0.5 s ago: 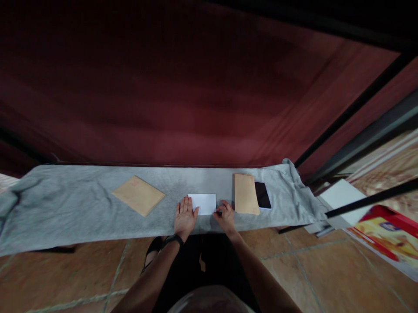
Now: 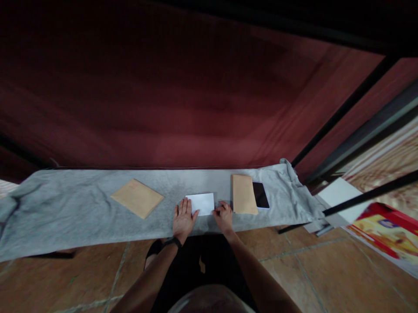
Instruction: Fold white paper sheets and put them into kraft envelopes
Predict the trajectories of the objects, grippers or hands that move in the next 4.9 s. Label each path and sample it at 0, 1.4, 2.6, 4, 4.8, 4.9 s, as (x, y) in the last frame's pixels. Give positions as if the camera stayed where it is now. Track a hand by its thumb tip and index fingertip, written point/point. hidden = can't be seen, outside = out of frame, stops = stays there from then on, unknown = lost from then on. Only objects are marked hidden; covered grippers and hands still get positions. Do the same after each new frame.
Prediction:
left hand: (197, 211)/(190, 200) (195, 227)/(192, 214) (194, 217)/(190, 204) (187, 212)/(188, 208) (182, 208)/(186, 199) (185, 209)/(189, 200)
right hand: (216, 212)/(215, 212) (210, 206)/(207, 197) (209, 206)/(209, 196) (217, 206)/(216, 206) (200, 214)/(199, 204) (200, 215)/(199, 205)

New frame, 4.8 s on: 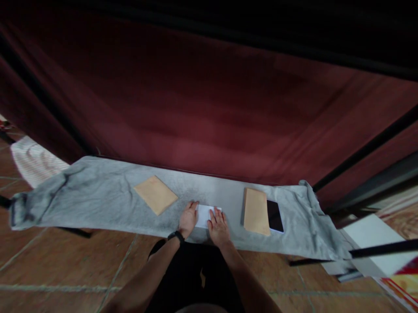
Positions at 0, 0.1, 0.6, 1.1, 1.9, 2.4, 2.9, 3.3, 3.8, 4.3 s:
left hand: (194, 212)/(199, 203) (196, 213)/(201, 205) (206, 221)/(202, 210) (205, 222)/(201, 209) (205, 222)/(201, 209) (202, 222)/(200, 211) (198, 222)/(200, 211) (187, 219)/(186, 209) (206, 222)/(207, 211) (204, 222)/(206, 210)
right hand: (210, 221)/(210, 211) (210, 222)/(210, 212) (211, 223)/(209, 212) (210, 222)/(209, 212) (211, 224)/(210, 214) (222, 225)/(222, 215) (210, 224)/(210, 214) (212, 224)/(212, 213) (212, 224)/(213, 214) (207, 221)/(207, 211)

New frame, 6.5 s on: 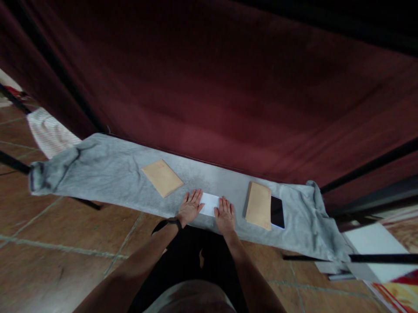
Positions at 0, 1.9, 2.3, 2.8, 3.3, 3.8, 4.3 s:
left hand: (203, 205)/(203, 194) (199, 206)/(200, 199) (199, 207)/(198, 200) (210, 212)/(209, 201) (206, 210)/(207, 199) (206, 213)/(209, 202) (205, 213)/(209, 202)

